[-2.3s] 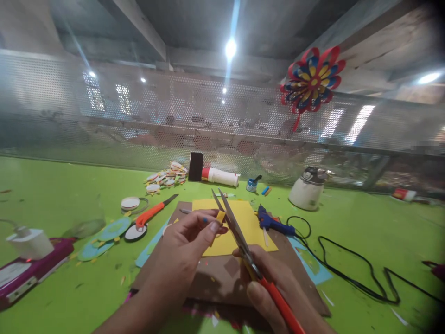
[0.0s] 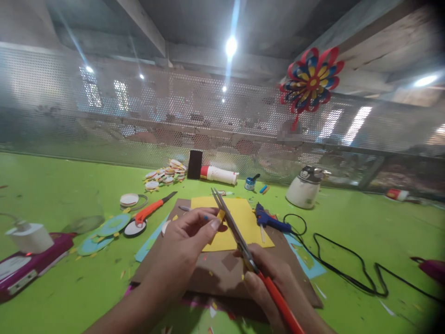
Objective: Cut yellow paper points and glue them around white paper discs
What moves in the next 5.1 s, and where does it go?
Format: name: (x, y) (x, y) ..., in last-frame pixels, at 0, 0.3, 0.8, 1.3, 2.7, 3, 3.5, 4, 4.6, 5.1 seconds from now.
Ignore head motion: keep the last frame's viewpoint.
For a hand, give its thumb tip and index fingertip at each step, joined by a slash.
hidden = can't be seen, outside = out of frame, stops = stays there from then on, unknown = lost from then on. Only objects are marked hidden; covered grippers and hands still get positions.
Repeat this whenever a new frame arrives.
large scissors with red and yellow handles: (248, 259) (255, 249) (262, 231) (262, 239) (246, 261) (246, 261) (245, 260) (243, 260) (244, 260) (242, 265)
small yellow paper strip: (220, 215) (222, 216) (244, 265) (228, 247) (208, 204) (209, 204) (208, 205) (208, 205) (208, 204) (199, 199)
left hand: (219, 220)/(223, 229) (221, 220)/(226, 224) (248, 268)/(237, 273) (246, 255)/(237, 259) (215, 210)/(219, 212) (215, 212)/(219, 212) (214, 212)/(219, 209) (215, 213)/(220, 208) (211, 209)/(217, 209) (206, 202)/(205, 206)
right hand: (241, 274)/(236, 270) (249, 258)/(239, 252) (252, 252)/(244, 233) (250, 259)/(245, 237) (237, 278)/(233, 269) (238, 278)/(232, 265) (235, 278)/(230, 263) (236, 275)/(231, 261) (236, 276)/(230, 264) (234, 283)/(228, 269)

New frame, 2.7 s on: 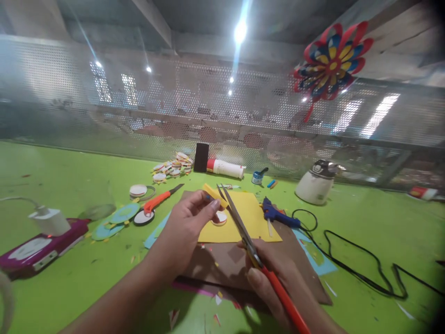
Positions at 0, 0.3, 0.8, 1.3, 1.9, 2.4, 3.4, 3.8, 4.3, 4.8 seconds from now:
small yellow paper strip: (215, 195) (215, 196) (215, 196) (214, 196) (214, 195) (205, 190) stops
left hand: (221, 202)/(225, 203) (222, 204)/(226, 203) (221, 203)/(226, 201) (221, 204)/(227, 200) (218, 201)/(223, 201) (212, 193)/(212, 197) (209, 193)/(208, 197) stops

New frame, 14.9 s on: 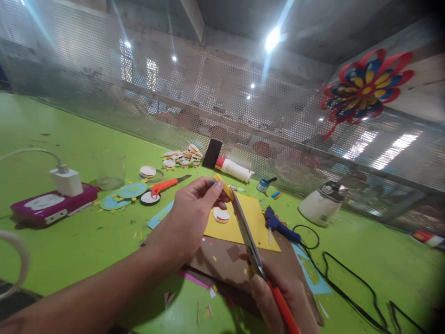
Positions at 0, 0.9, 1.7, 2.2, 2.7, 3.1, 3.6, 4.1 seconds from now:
right hand: (249, 275)/(239, 259) (249, 272)/(239, 260) (247, 274)/(238, 257) (252, 278)/(240, 257) (251, 281)/(239, 259) stops

